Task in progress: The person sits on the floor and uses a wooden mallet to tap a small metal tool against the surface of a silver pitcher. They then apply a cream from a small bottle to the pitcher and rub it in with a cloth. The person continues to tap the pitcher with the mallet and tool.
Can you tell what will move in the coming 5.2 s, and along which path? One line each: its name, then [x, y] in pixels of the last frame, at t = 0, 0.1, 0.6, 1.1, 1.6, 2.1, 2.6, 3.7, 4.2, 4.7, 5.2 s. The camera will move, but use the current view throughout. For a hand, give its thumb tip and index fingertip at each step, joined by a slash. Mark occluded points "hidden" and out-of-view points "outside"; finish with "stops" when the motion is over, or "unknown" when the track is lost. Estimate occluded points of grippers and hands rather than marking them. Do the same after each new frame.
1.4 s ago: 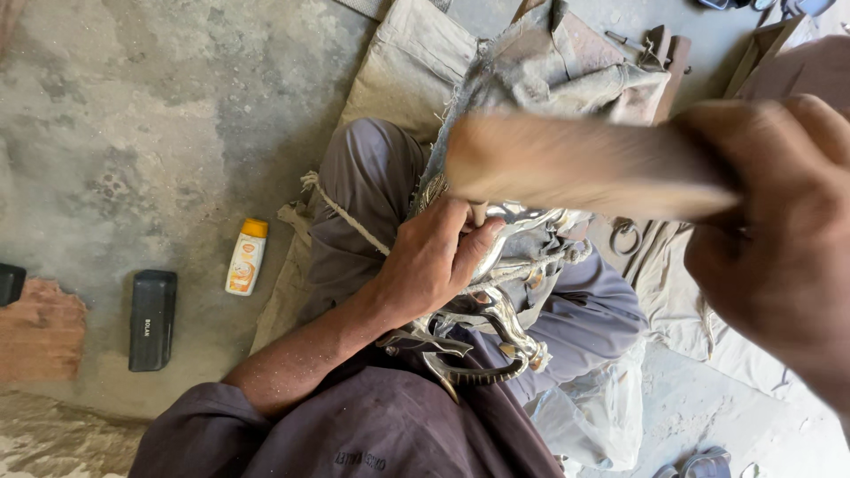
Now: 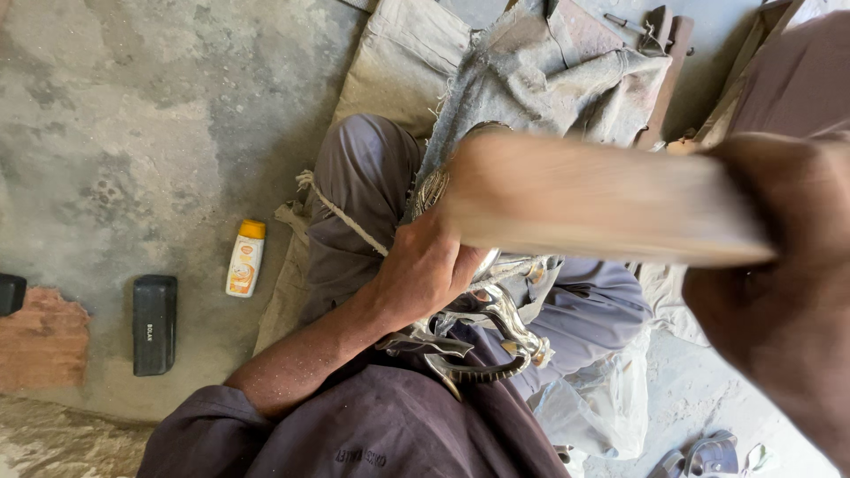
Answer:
wooden mallet: [611, 199] [598, 213] [597, 193] [600, 207] [599, 198] [604, 166] [688, 172] [608, 212] [594, 184] [534, 143] [531, 163]
small metal punch tool: hidden hidden [481, 225] [487, 228] [448, 203] [470, 222] [471, 213] hidden [467, 201] hidden hidden
left hand: [491, 241]/[481, 202] [493, 237]/[486, 209] [496, 235]/[482, 224] [498, 242]/[490, 215] [476, 221]/[464, 197] [489, 234]/[475, 215] [484, 233]/[472, 210] [485, 245]/[481, 209] [478, 227]/[468, 195] [472, 227]/[461, 192] [468, 226]/[462, 191]
right hand: [698, 228]/[683, 180] [694, 227]/[689, 186] [709, 246]/[702, 180] [702, 256]/[698, 188] [691, 235]/[677, 190] [723, 187]/[681, 142] [701, 203]/[683, 166] [696, 250]/[684, 190] [663, 211]/[654, 185] [635, 153]/[618, 87] [636, 147]/[609, 118]

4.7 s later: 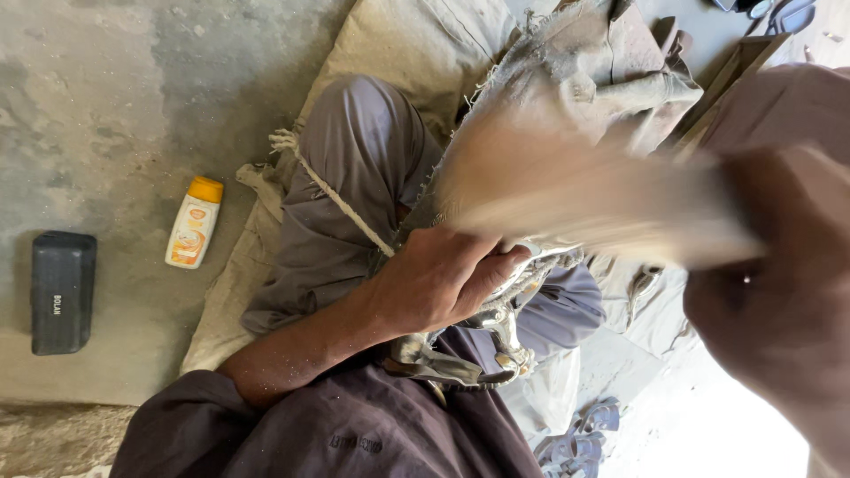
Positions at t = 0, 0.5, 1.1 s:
wooden mallet: [611, 197] [596, 211] [595, 165]
right hand: [725, 241]/[732, 170] [720, 229]/[705, 195] [680, 200]/[684, 165]

